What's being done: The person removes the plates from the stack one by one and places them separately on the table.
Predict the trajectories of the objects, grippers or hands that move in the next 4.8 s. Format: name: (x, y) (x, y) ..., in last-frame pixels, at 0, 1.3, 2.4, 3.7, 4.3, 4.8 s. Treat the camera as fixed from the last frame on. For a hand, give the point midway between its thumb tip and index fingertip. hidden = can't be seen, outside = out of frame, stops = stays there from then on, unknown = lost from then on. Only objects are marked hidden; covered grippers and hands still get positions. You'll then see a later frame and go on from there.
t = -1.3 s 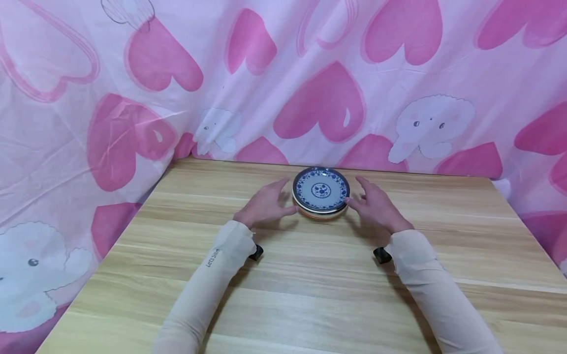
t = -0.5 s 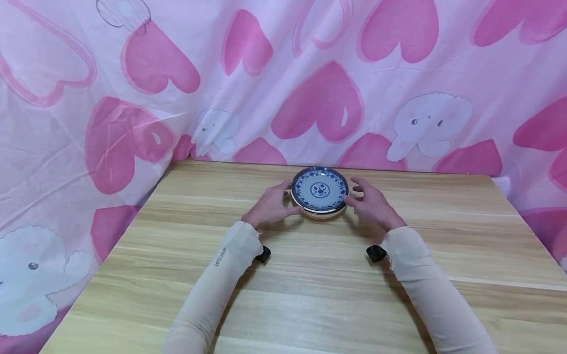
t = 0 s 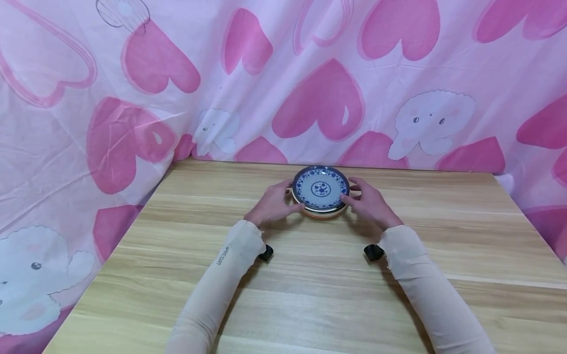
blue floral patterned plate: (321, 189) (334, 190) (356, 187) (376, 186) stops
right hand: (346, 188) (352, 187) (376, 187) (398, 187) stops

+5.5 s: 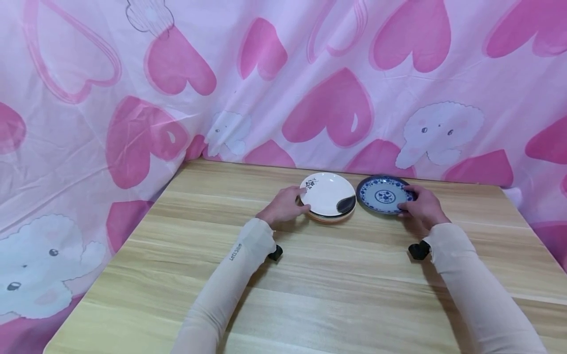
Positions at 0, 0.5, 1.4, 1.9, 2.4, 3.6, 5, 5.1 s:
right hand: (406, 196) (407, 196) (409, 198) (409, 198) (412, 198) (400, 189) (377, 189) (374, 190)

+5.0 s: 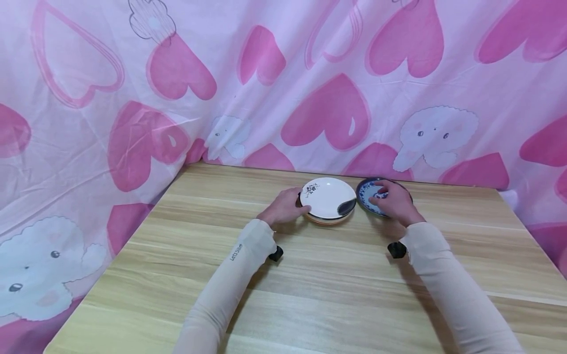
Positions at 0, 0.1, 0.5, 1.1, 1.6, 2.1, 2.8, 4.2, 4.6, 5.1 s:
white plate with black flower and dark patch: (328, 198) (328, 198) (328, 198) (328, 198) (328, 198) (329, 199) (332, 199) (337, 200) (339, 199) (341, 196)
right hand: (374, 191) (372, 192) (363, 194) (357, 194) (352, 194) (349, 195) (349, 195) (353, 199) (355, 198) (358, 193)

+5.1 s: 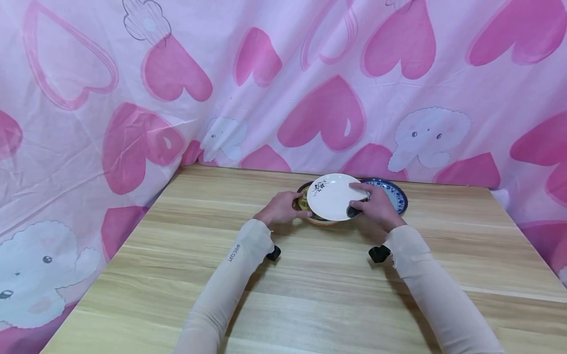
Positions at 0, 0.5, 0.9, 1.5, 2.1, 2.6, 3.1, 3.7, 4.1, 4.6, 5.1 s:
white plate with black flower and dark patch: (338, 197) (347, 198) (355, 199) (369, 206) (378, 210) (383, 216) (386, 228) (388, 238) (390, 241) (392, 243) (393, 246)
right hand: (354, 193) (365, 194) (371, 196) (384, 202) (392, 206) (398, 211) (399, 220) (400, 231) (400, 233) (402, 237) (402, 242)

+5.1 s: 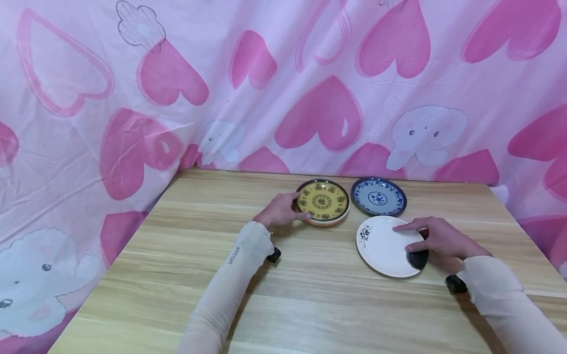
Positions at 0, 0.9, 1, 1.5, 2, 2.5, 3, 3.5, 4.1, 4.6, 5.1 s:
white plate with black flower and dark patch: (392, 246) (390, 246) (390, 247) (376, 246) stops
right hand: (402, 242) (401, 243) (402, 243) (402, 241) (400, 238) (395, 223) (373, 205) (355, 197) (354, 199) stops

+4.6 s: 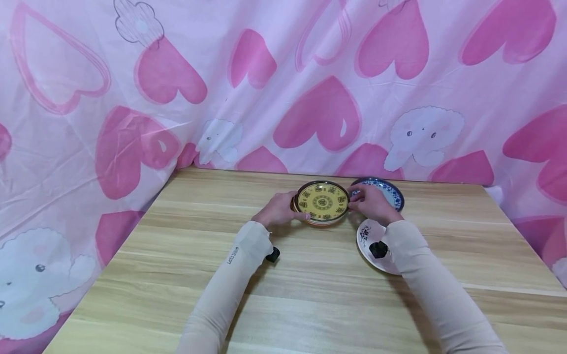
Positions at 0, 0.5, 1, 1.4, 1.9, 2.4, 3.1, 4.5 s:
yellow patterned plate with brown rim: (322, 203) (331, 203) (331, 204) (333, 202) (332, 202) (332, 206) (330, 227) (325, 248)
right hand: (350, 198) (347, 199) (348, 200) (350, 200) (348, 198) (348, 201) (343, 218) (334, 235)

